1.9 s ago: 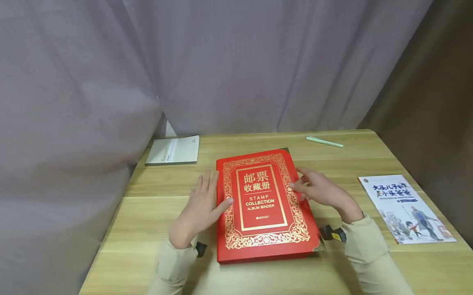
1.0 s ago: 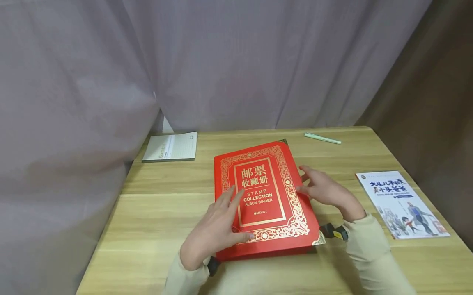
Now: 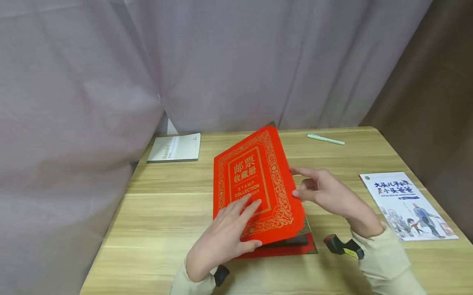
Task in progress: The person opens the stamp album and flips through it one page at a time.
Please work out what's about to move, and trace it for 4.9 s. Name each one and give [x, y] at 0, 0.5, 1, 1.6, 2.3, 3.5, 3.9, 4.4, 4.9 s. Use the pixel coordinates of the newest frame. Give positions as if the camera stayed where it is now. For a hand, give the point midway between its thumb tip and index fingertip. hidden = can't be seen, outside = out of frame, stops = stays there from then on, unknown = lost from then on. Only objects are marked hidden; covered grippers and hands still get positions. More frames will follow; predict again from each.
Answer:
red stamp album cover: [251, 184] [241, 177] [230, 174] [214, 170] [194, 179] [165, 195] [161, 201] [163, 207] [165, 211]
left hand: [268, 221] [262, 217] [253, 211] [235, 214] [194, 211] [123, 231] [117, 236] [124, 240] [133, 247]
right hand: [297, 182] [277, 172] [259, 175] [252, 176] [274, 165] [277, 172] [276, 176] stops

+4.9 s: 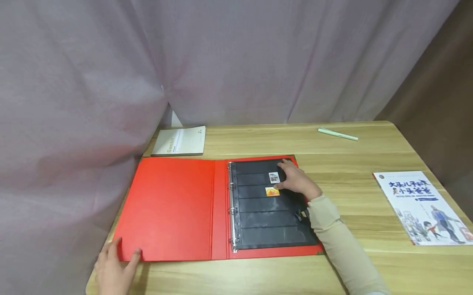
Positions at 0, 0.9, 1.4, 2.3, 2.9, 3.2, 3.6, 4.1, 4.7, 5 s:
black page with white and orange stamps: [271, 202] [271, 203] [271, 203] [271, 201] [272, 198] [271, 198] [271, 197] [265, 191] [255, 189] [250, 189]
left hand: [138, 244] [182, 234] [196, 237] [198, 237] unknown
right hand: [284, 175] [285, 175] [284, 176] [291, 170] [302, 167] [304, 171] [302, 175] [290, 166] [270, 158] [260, 157]

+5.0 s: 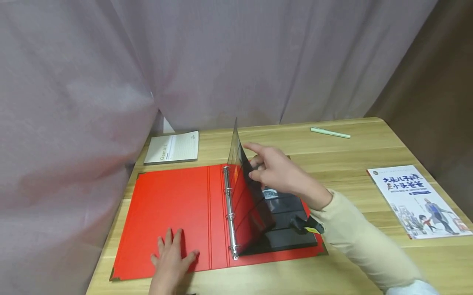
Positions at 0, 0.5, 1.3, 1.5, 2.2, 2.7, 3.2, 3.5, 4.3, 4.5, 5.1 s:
black page with white and orange stamps: [247, 192] [234, 197] [213, 201] [211, 201] [206, 199] [198, 198] [192, 203] [191, 207] [191, 212] stops
black page with orange and light blue stamps: [282, 212] [282, 212] [282, 212] [282, 212] [282, 212] [282, 212] [282, 212] [282, 212] [282, 212] [282, 212] [270, 202]
left hand: [197, 239] [204, 202] [227, 208] [224, 208] [209, 209] [187, 213] [173, 219] [169, 223] [168, 231] [167, 233] [173, 238]
right hand: [256, 159] [233, 158] [204, 165] [200, 166] [213, 167] [248, 163] [270, 165] [277, 168] [282, 177] stops

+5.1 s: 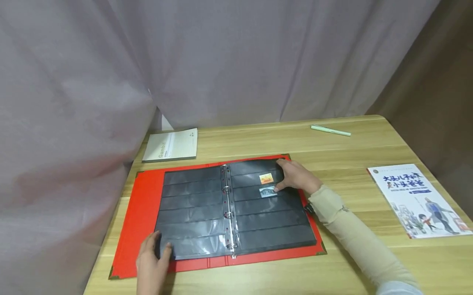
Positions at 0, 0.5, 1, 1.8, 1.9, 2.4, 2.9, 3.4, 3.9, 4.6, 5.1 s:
black page with orange and light blue stamps: [269, 205] [269, 204] [269, 204] [268, 203] [269, 203] [269, 201] [268, 199] [266, 198] [264, 196] [254, 190] [248, 189]
left hand: [172, 237] [184, 243] [192, 243] unknown
right hand: [283, 175] [283, 175] [284, 173] [296, 165] [298, 165] [299, 170] [296, 166] [293, 166] [286, 158] [270, 150] [258, 145]

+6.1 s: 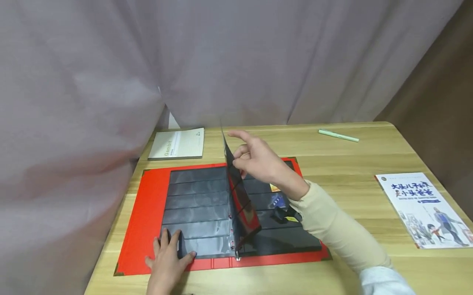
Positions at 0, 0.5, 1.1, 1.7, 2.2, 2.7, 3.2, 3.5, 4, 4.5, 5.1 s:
black page with orange and light blue stamps: [239, 193] [233, 195] [220, 196] [211, 196] [203, 199] [198, 203] [195, 208] [195, 210] stops
left hand: [195, 241] [194, 200] [213, 193] [210, 201] [189, 206] [174, 213] [165, 219] [164, 223] [167, 226] [170, 229] [177, 239]
right hand: [238, 147] [233, 148] [217, 153] [221, 156] [243, 166] [261, 173] [275, 176] [278, 178] [278, 180] [280, 183] [284, 177]

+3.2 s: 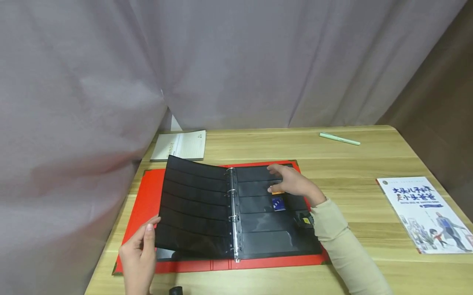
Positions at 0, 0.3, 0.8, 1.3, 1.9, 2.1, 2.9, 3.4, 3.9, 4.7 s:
black page with orange and dark blue stamps: [273, 211] [273, 211] [273, 211] [273, 211] [273, 211] [273, 211] [272, 205] [273, 203] [274, 197] [265, 185]
left hand: [165, 219] [164, 223] [167, 226] [170, 230] [177, 239] [179, 242] [185, 248] [187, 247] [188, 246] unknown
right hand: [275, 179] [278, 180] [278, 182] [281, 185] [285, 180] [286, 179] [287, 180] [287, 178] [289, 173] [295, 168]

